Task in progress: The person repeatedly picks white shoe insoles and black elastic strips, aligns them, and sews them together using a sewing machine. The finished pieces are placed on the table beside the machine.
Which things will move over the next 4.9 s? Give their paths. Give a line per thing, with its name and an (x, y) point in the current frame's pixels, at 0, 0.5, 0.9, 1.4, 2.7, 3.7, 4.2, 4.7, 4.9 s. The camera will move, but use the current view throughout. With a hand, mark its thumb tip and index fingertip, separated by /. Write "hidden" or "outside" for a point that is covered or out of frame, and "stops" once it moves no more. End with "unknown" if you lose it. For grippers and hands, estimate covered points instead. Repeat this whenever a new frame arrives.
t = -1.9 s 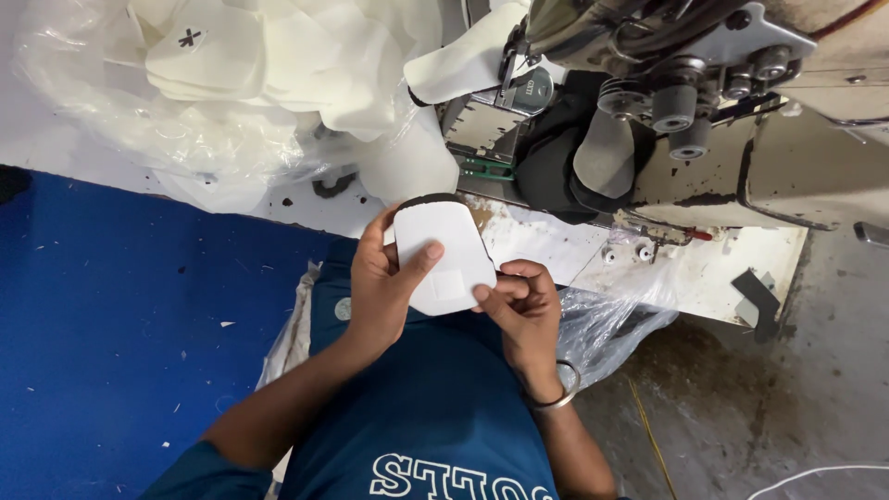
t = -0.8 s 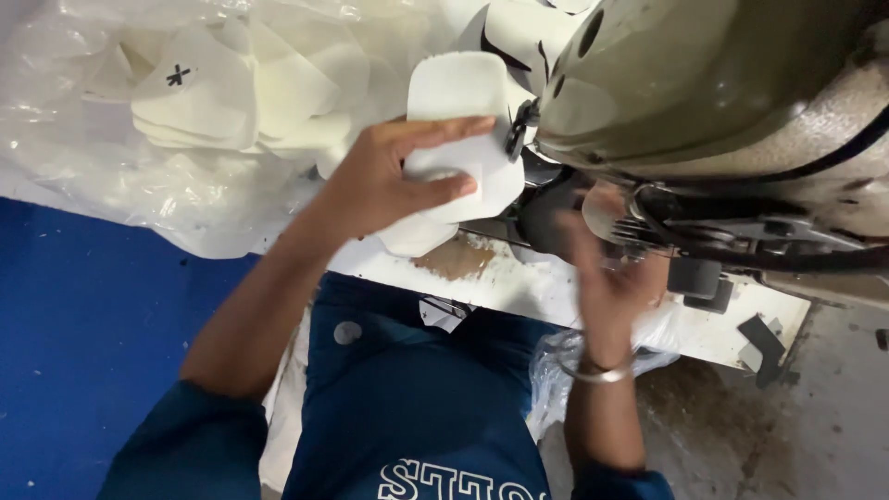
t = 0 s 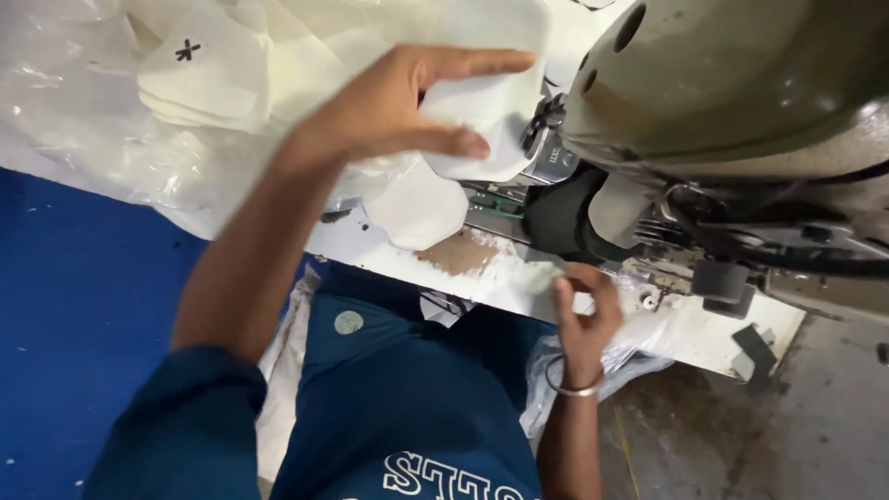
white insole piece with black backing: (479, 111) (453, 103) (459, 100) (442, 141) (482, 106) stops
white insole piece with asterisk mark: (206, 64) (206, 64) (206, 64) (206, 64) (206, 64) (193, 45) (197, 86) (468, 301) (462, 284)
black fabric piece: (617, 211) (617, 211) (617, 211) (617, 211) (620, 201) (531, 286) (488, 296) (509, 296) (508, 299)
left hand: (485, 156)/(521, 66) (496, 166)/(487, 101) (503, 148)/(494, 85) (489, 181)/(483, 134) (473, 199)/(475, 161) (258, 81)/(234, 64) (199, 139)/(180, 113) (451, 298)/(462, 281) (449, 294)/(460, 283)
right hand: (563, 278)/(577, 273) (533, 264)/(538, 267) (530, 264)/(537, 268) (562, 284)/(587, 269) (598, 216)/(648, 220) (541, 309)/(555, 285) (504, 313)/(504, 290) (497, 315)/(487, 306) (496, 327)/(492, 316)

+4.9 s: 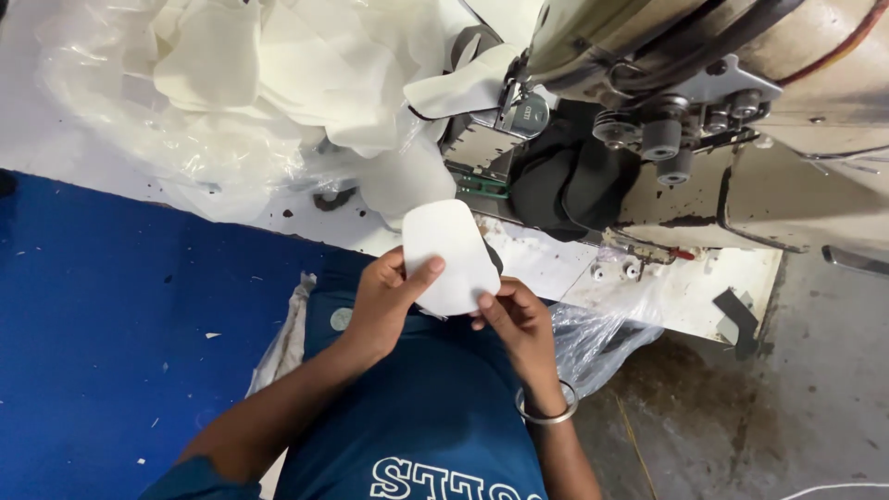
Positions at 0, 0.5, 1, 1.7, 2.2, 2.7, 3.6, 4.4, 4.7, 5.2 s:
white insole piece with asterisk mark: (449, 257) (447, 265) (451, 258) (458, 103) (457, 80) (454, 68) (420, 68) (438, 99) (449, 100) (425, 105)
black fabric piece: (492, 261) (448, 261) (455, 254) (459, 96) hidden hidden hidden hidden hidden hidden
left hand: (437, 266)/(447, 259) (435, 270)/(438, 255) (440, 271)/(404, 214) (475, 154)/(476, 99) (456, 116)/(486, 60) (461, 114)/(487, 41) (462, 112)/(452, 72) (489, 161)/(459, 101) (506, 174)/(474, 104) (453, 48)/(465, 42)
right hand: (485, 298)/(480, 290) (491, 297)/(495, 297) (492, 300)/(516, 284) (507, 167)/(512, 150) (782, 254)/(827, 268) (588, 246)/(596, 244) (507, 236)/(517, 237) (771, 248)/(837, 262) (778, 227)/(842, 254) (755, 256)/(777, 252)

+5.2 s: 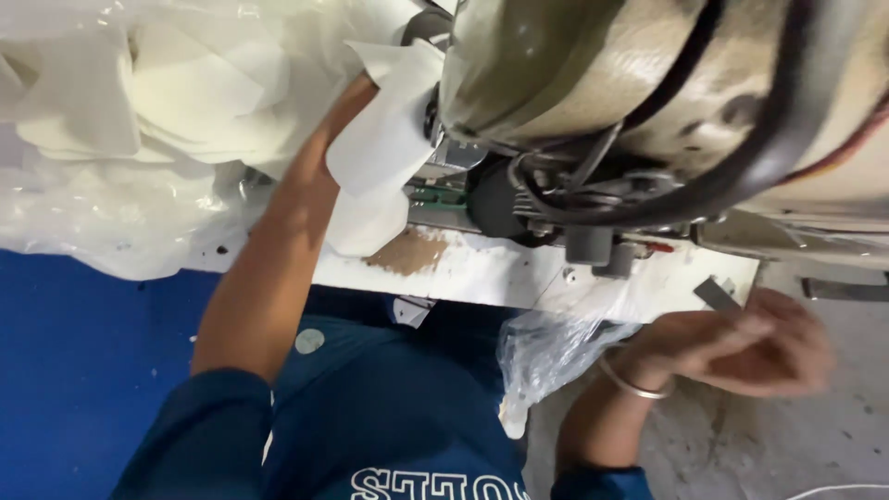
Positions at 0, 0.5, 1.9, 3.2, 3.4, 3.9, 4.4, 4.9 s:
white insole piece with asterisk mark: (385, 132) (411, 126) stops
black fabric piece: hidden (532, 197) (438, 308) (417, 317) (383, 256) (451, 327) (427, 319) (424, 356)
white insole piece: hidden hidden (78, 101) (402, 256) (358, 196) hidden hidden hidden
white insole piece with asterisk mark: hidden hidden hidden (137, 237) (137, 237) (215, 101) (308, 227) (415, 288)
clear plastic bag of white insoles: (160, 125) (160, 125) (160, 125) (162, 102) (125, 106) (149, 150) stops
left hand: (412, 69)/(427, 58) (412, 194)/(406, 175) (100, 175)/(89, 138) (282, 185)/(279, 163) (271, 173)/(261, 152) (280, 175)/(252, 151) (304, 225)/(272, 196) (394, 308)/(403, 282)
right hand: (738, 301)/(762, 297) (560, 217)/(573, 206) (461, 313)/(458, 296) (435, 258)/(422, 260) (391, 202)/(394, 222) (464, 319)/(468, 308) (447, 326)/(444, 308) (439, 320)/(436, 300)

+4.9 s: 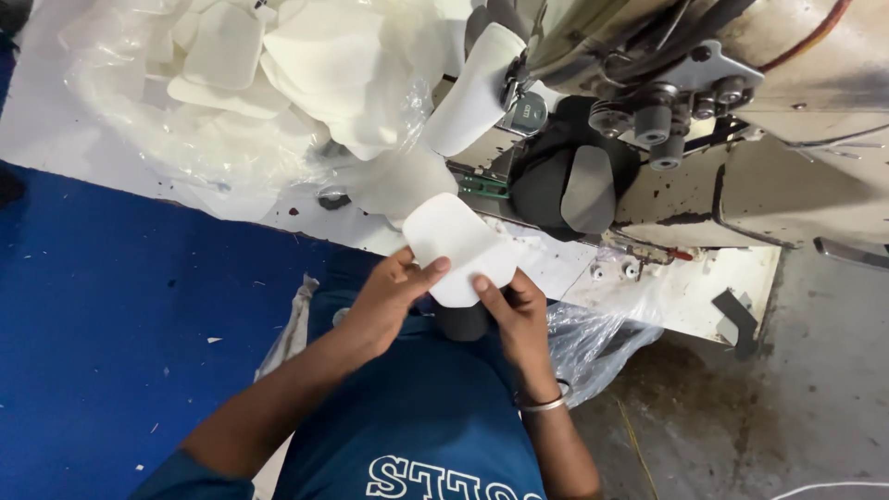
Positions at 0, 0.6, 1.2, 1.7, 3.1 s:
black fabric piece: (463, 317) (450, 268) (451, 267) (444, 267) (473, 101)
white insole piece with asterisk mark: (458, 250) (447, 271) (443, 280) (440, 275) (476, 98)
left hand: (442, 264)/(444, 249) (438, 273)/(438, 249) (439, 288)/(433, 242) (435, 285)/(416, 221) (471, 119)/(500, 69)
right hand: (479, 282)/(475, 266) (491, 298)/(489, 294) (496, 297)/(507, 290) (485, 309)/(486, 290) (761, 236)/(828, 253)

